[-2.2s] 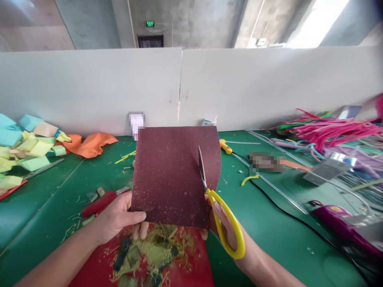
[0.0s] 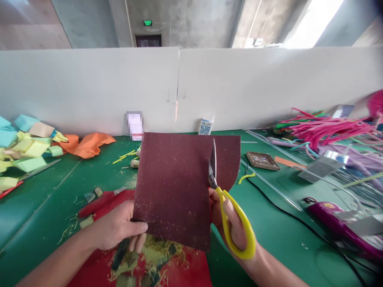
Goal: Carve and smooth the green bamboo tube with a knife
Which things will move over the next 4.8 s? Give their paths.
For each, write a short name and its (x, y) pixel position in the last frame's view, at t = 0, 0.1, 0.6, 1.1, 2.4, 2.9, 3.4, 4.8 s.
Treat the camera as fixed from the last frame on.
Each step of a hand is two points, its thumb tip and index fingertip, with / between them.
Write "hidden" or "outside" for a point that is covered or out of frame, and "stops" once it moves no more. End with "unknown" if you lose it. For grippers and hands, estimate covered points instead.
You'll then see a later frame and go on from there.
scissors with yellow and red handles: (221, 196) (223, 196) (220, 193) (231, 191) (289, 181) (284, 180) (324, 186) (195, 213)
large maroon sandpaper sheet: (176, 188) (176, 187) (175, 187) (181, 194) (235, 164) stops
maroon sandpaper strip: hidden hidden hidden hidden (216, 211) (221, 215) (230, 207) (148, 182)
left hand: (152, 228)/(147, 243) (152, 228)/(144, 245) (152, 226)/(146, 243) (152, 234)/(147, 251) (208, 186)/(222, 188) (210, 190)/(222, 193) (212, 179)/(221, 182) (138, 183)/(137, 170)
right hand: (222, 198)/(205, 208) (223, 199)/(208, 212) (216, 194)/(214, 210) (229, 190)/(211, 193) (284, 187)/(258, 181) (281, 184)/(255, 180) (325, 190)/(285, 181) (189, 231)/(188, 212)

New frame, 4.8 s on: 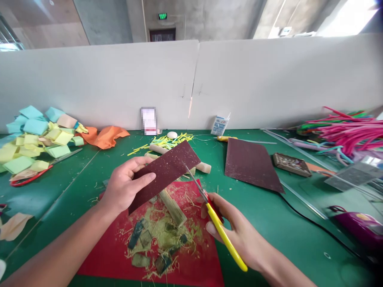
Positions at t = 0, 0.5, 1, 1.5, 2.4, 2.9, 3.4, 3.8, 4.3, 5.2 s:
scissors with yellow and red handles: (209, 207) (209, 206) (206, 207) (208, 208) (207, 200) (232, 178) (236, 185) (238, 187) (242, 190) (242, 190)
maroon sandpaper strip: (164, 174) (167, 176) (163, 177) (165, 183) (158, 189) (170, 144) (176, 148) stops
small sandpaper piece: hidden hidden hidden hidden (191, 180) (191, 186) (191, 186) (193, 188) (146, 168) (162, 182)
left hand: (156, 173)/(154, 161) (159, 178)/(157, 166) (157, 176)/(159, 162) (161, 182)/(163, 167) (163, 183)/(167, 170) (172, 137)/(177, 132) (189, 182)/(196, 182) (186, 183)/(188, 181) (151, 170)/(153, 166) (159, 186)/(165, 182)
right hand: (204, 223)/(201, 206) (203, 223)/(206, 217) (202, 217)/(203, 221) (202, 218)/(199, 214) (204, 203)/(207, 215) (226, 183)/(227, 187) (236, 189)/(245, 192) (239, 189)/(247, 189) (197, 209)/(199, 199) (179, 215)/(180, 211)

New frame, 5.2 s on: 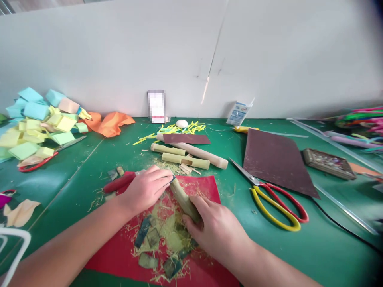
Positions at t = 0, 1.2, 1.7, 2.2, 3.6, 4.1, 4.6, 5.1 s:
small sandpaper piece: (172, 179) (175, 187) (170, 184) (161, 176) (163, 188) hidden hidden hidden
green bamboo tube with carved slot: (184, 201) (184, 202) (180, 201) (180, 199) (182, 200) (180, 199) (178, 197) (179, 201)
left hand: (167, 183)/(174, 178) (168, 185)/(174, 183) (166, 183)/(172, 182) (164, 179)/(172, 176) (168, 181)/(171, 181) (169, 181)/(172, 181) (169, 181)/(171, 183) (169, 182)/(171, 185)
right hand: (189, 215)/(190, 211) (189, 216)/(188, 209) (188, 215)/(188, 208) (190, 213)/(189, 206) (191, 215)/(188, 204) stops

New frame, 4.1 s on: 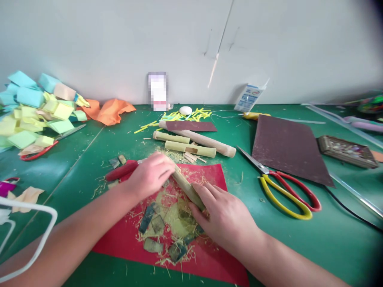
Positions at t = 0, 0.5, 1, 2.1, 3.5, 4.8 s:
right hand: (195, 201)/(193, 190) (196, 202)/(192, 191) (195, 202)/(192, 190) (194, 203)/(192, 192) (194, 204)/(193, 193) (200, 200)/(199, 196)

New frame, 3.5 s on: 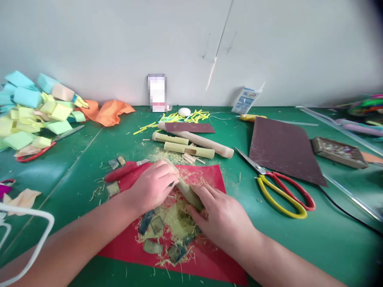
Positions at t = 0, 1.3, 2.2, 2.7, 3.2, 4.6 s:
right hand: (193, 204)/(191, 193) (198, 200)/(197, 196) stops

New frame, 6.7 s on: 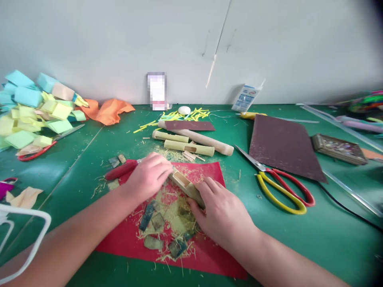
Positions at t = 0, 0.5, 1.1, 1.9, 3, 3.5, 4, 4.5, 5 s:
left hand: (173, 171)/(175, 173) (174, 170)/(176, 173) (170, 162)/(172, 162) (166, 164)/(171, 161) (175, 171)/(178, 172) (174, 173)/(178, 173) (176, 175)/(181, 175) (175, 176)/(180, 176) (163, 152)/(165, 154)

